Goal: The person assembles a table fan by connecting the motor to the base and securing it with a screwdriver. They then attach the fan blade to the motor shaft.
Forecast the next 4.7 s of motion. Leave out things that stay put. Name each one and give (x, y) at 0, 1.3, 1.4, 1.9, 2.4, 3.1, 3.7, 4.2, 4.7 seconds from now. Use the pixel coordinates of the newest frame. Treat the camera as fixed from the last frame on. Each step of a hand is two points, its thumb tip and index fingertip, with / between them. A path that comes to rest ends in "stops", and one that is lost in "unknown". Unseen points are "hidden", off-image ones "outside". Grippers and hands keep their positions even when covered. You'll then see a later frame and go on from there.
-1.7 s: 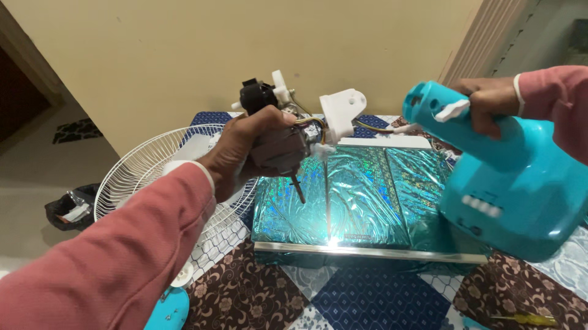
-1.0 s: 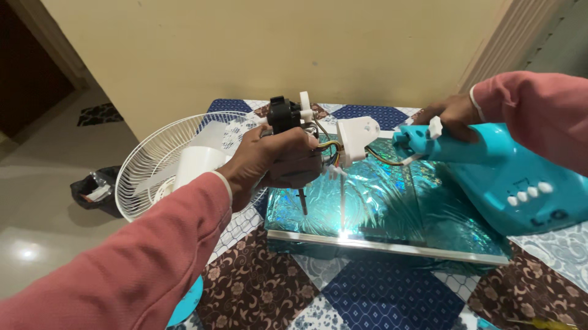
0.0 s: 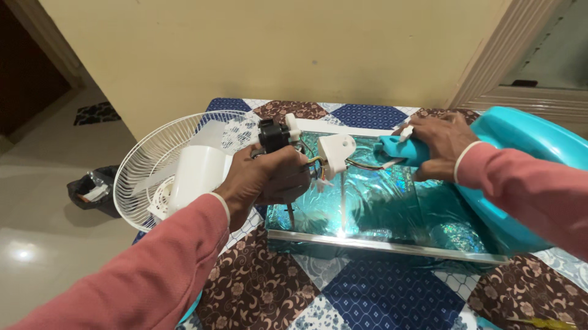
grey fan motor with white bracket: (285, 171) (314, 147) (318, 146) (325, 142) (318, 145) (322, 146) (313, 147) (325, 148) (329, 160)
turquoise fan base: (514, 156) (515, 183) (516, 183) (516, 185) (505, 184) (508, 181) (513, 175) (512, 173) (512, 156)
left hand: (303, 156)/(275, 166) (330, 117)/(327, 134) (331, 117)/(326, 132) (341, 114)/(336, 132) (335, 126)/(325, 130) (339, 118)/(334, 138) (334, 112)/(333, 133) (349, 118)/(341, 142) (354, 133)/(344, 154)
right hand: (414, 179)/(395, 135) (417, 148)/(409, 114) (412, 150)/(410, 113) (402, 149)/(406, 116) (410, 159)/(406, 123) (404, 178)/(404, 125) (400, 194)/(394, 140) (394, 187)/(395, 139) (396, 193)/(389, 141)

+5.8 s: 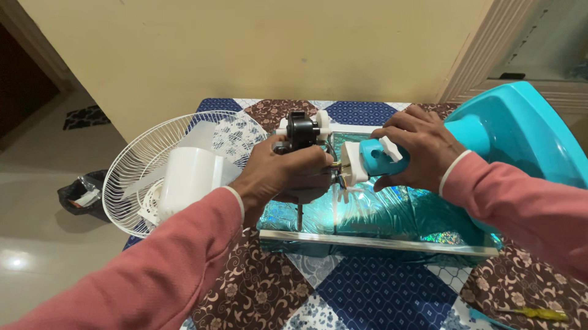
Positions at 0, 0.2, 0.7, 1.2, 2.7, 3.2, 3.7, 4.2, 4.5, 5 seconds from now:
grey fan motor with white bracket: (305, 167) (305, 166) (306, 173) (307, 174) (303, 168) (302, 177) (293, 185) (289, 210) (288, 217) (288, 215)
turquoise fan base: (505, 142) (506, 141) (494, 146) (493, 149) (492, 146) (488, 140) (481, 148) (476, 148) (473, 150) (475, 145)
left hand: (325, 155)/(315, 155) (329, 153)/(315, 157) (323, 150)/(316, 162) (322, 144)/(323, 165) (320, 148)/(314, 155) (317, 158)/(311, 160) (303, 164)/(303, 171) (296, 187)/(299, 187) (297, 200)/(292, 203) (296, 192)/(297, 191)
right hand: (378, 192)/(372, 138) (376, 190)/(372, 137) (369, 195)/(358, 147) (386, 181)/(372, 152) (377, 189)/(354, 133) (376, 186)/(349, 133) (372, 192)/(347, 151) (371, 201)/(339, 166) (372, 204)/(335, 170) (372, 205)/(334, 159)

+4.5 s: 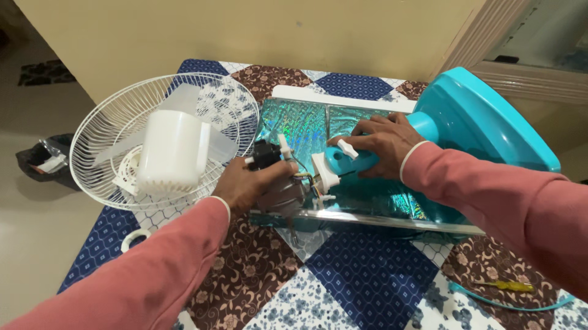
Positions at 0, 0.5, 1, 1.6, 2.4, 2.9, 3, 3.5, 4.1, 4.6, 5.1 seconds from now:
white plastic ring nut: (136, 241) (136, 241) (136, 241) (136, 241) (136, 241) (136, 241) (136, 241) (136, 241) (132, 247) (137, 242) (152, 237)
left hand: (290, 170)/(284, 173) (290, 162)/(290, 161) (287, 154)/(287, 165) (240, 119)/(251, 144) (189, 135)/(207, 157) (89, 227)/(105, 225) (66, 233)/(83, 227) (88, 256)/(96, 245) (112, 269)/(118, 250) (112, 260)/(118, 251) (127, 260)/(133, 245)
right hand: (364, 177)/(330, 140) (365, 178)/(329, 128) (369, 183)/(336, 119) (394, 175)/(372, 113) (314, 154)/(269, 128) (232, 235)/(192, 214) (207, 245)/(171, 224) (160, 256)/(148, 233) (145, 270)/(151, 248) (129, 278)/(139, 263) (155, 276)/(153, 265)

